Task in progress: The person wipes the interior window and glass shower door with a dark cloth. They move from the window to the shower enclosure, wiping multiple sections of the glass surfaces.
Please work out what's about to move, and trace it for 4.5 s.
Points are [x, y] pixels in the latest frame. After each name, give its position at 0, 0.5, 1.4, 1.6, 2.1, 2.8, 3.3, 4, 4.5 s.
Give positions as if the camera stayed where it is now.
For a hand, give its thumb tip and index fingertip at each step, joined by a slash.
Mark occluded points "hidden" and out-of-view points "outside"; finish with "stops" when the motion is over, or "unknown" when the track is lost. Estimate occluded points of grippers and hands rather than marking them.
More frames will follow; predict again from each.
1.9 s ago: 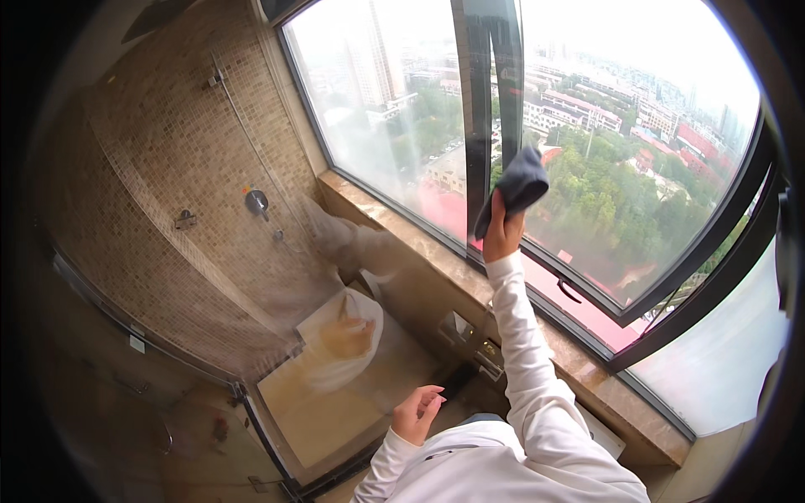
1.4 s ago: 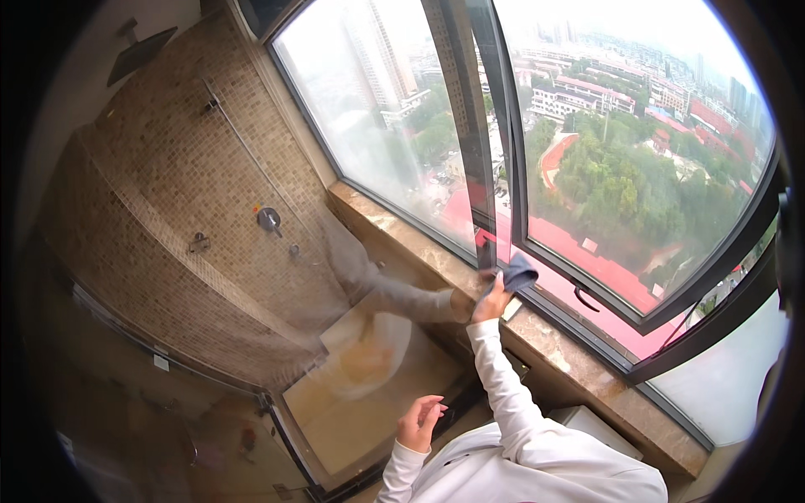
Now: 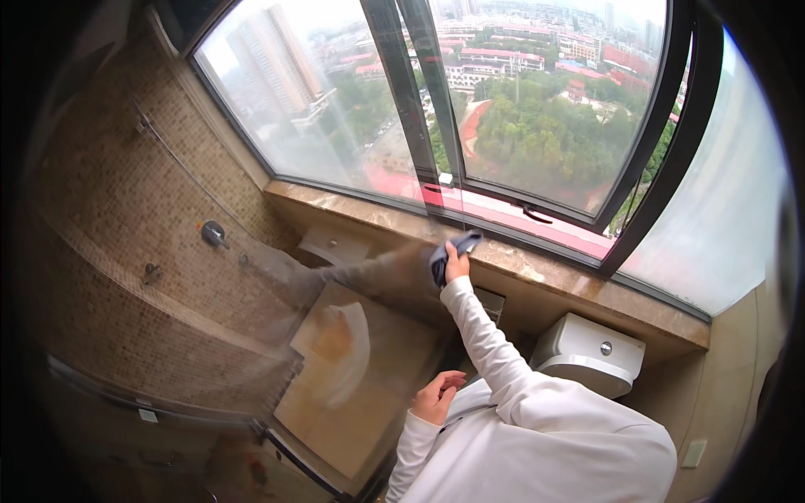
dark gray cloth: [454, 254] [465, 275] [396, 87] [451, 198] [414, 108] [442, 185] [457, 108] [326, 206] [424, 238]
left hand: [454, 386]/[461, 374] [462, 379]/[468, 368] [429, 342]/[433, 336] [438, 340]/[441, 334] [437, 369]/[441, 361] [416, 354]/[415, 342] [442, 335]/[441, 315] [389, 454]/[392, 435] [377, 468]/[389, 456]
right hand: [450, 242]/[453, 242] [453, 258]/[455, 256] [387, 131]/[395, 108] [432, 216]/[441, 193] [387, 144]/[396, 119] [413, 205]/[427, 181] [440, 127]/[452, 113] [318, 269]/[321, 244] [411, 252]/[432, 241]

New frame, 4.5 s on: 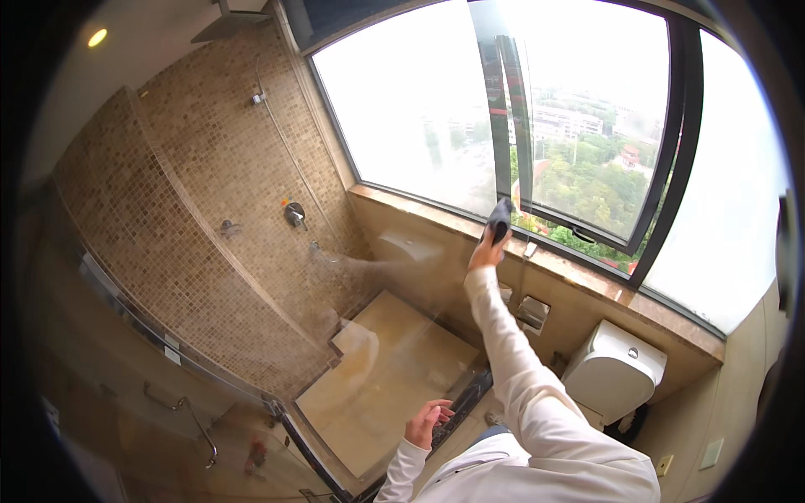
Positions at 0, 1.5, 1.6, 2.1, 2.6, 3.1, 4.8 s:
dark gray cloth: [499, 220] [509, 213] [515, 158] [518, 245] [515, 274] [515, 255] [375, 252]
left hand: [436, 409]/[447, 402] [500, 318]/[501, 316] [502, 318]/[504, 317] [500, 333]/[501, 330] [512, 328]/[512, 325] [516, 331]/[516, 326] [460, 406]/[465, 399]
right hand: [491, 226]/[503, 226] [501, 228]/[502, 209] [511, 180]/[509, 154] [518, 245]/[516, 247] [519, 265]/[513, 267] [512, 252]/[507, 253] [418, 204]/[418, 181]

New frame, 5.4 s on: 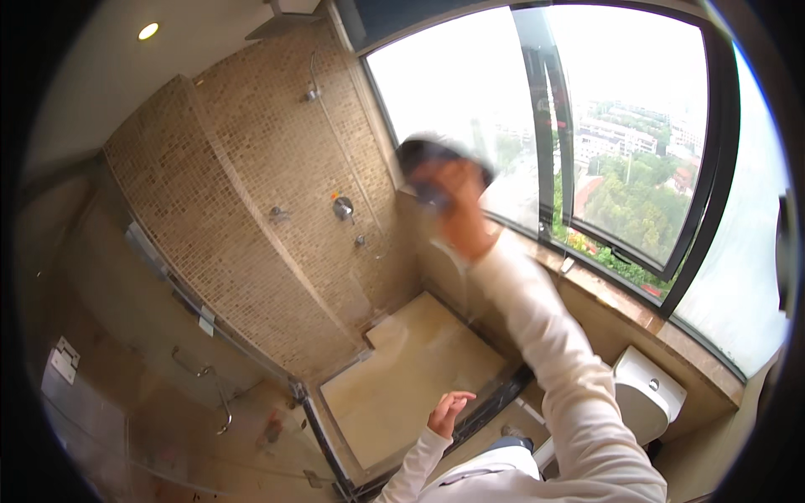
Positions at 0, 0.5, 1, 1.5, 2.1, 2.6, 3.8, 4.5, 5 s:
dark gray cloth: [438, 170] [563, 170] [551, 144] [556, 159] [509, 188] [558, 216] [485, 244] [510, 242] [530, 296]
left hand: [460, 400]/[470, 396] [495, 363]/[501, 361] [520, 354]/[523, 353] [520, 340]/[519, 339] [497, 324]/[496, 321] [513, 333]/[514, 332] [497, 376]/[502, 374] [431, 410]/[437, 406] [465, 370]/[472, 368]
right hand: [441, 195]/[426, 175] [556, 174]/[562, 169] [545, 155]/[554, 137] [550, 162]/[556, 154] [501, 204]/[507, 187] [557, 218]/[560, 213] [486, 259]/[488, 252] [515, 245]/[514, 241] [536, 289]/[531, 288]

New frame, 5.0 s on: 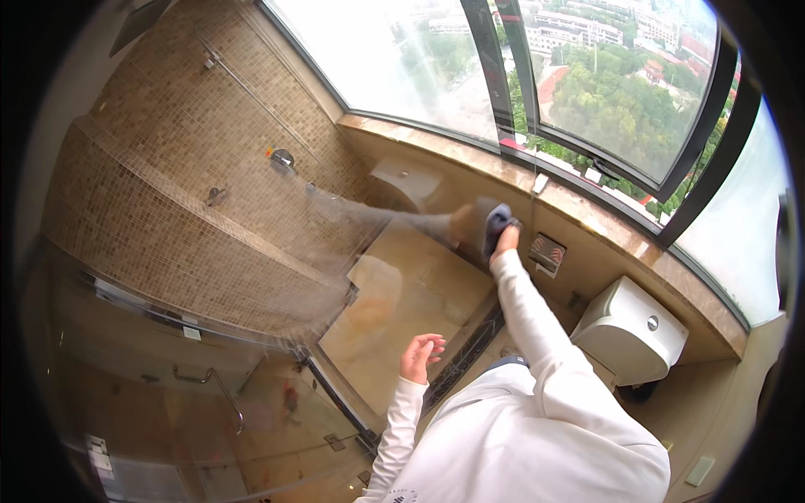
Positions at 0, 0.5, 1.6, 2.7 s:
dark gray cloth: [497, 228] [508, 230] [466, 195] [501, 203]
left hand: [429, 342]/[437, 336] [476, 311]/[482, 306] [447, 355]/[468, 358] [453, 349]/[461, 348]
right hand: [503, 219]/[497, 219] [509, 224]/[508, 218] [464, 198]/[463, 187] [494, 208]/[502, 197]

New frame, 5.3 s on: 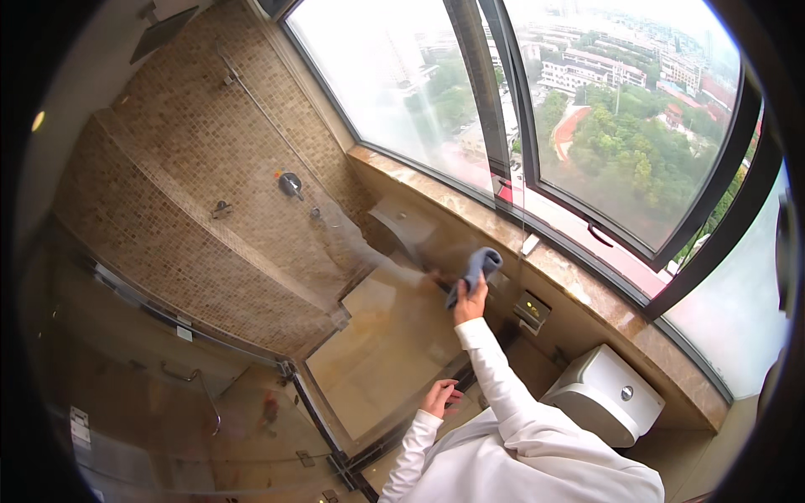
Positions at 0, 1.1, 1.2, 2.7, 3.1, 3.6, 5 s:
dark gray cloth: [475, 272] [356, 205] [331, 190] [526, 235] [450, 246] [360, 351] [422, 187]
left hand: [450, 385]/[455, 383] [396, 425]/[404, 420] [390, 429]/[398, 423] [436, 385]/[444, 383] [422, 402]/[431, 398] [364, 460]/[376, 455] [407, 429]/[413, 422]
right hand: [461, 283]/[478, 266] [356, 228]/[343, 198] [333, 231]/[309, 202] [515, 240]/[529, 232] [444, 262]/[452, 237] [352, 355]/[354, 334] [419, 208]/[417, 186]

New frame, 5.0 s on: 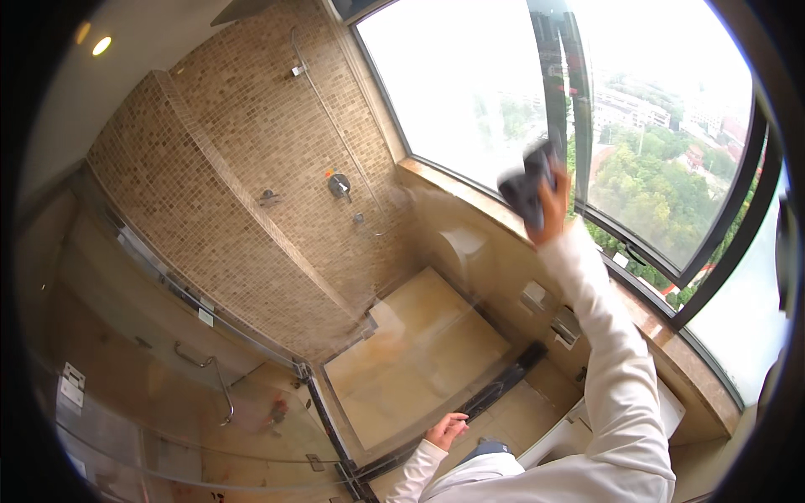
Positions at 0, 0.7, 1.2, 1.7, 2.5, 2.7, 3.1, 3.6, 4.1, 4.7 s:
dark gray cloth: [528, 184] [423, 179] [222, 206] [258, 252] [397, 285] [357, 306] [228, 379] [144, 432] [185, 375] [446, 278]
left hand: [460, 425]/[464, 419] [429, 449]/[434, 442] [403, 491]/[410, 484] [400, 502]/[408, 495] [384, 441]/[400, 434] [341, 436]/[356, 425] [336, 476]/[349, 463] outside outside/[286, 496] [331, 466]/[352, 455]
right hand: [521, 202]/[526, 181] [431, 212]/[420, 199] [268, 254]/[236, 231] [285, 290]/[266, 279] [379, 311]/[391, 286] [361, 313]/[362, 286] [242, 389]/[223, 377] [162, 440]/[148, 437] [196, 387]/[184, 380] [436, 297]/[441, 284]

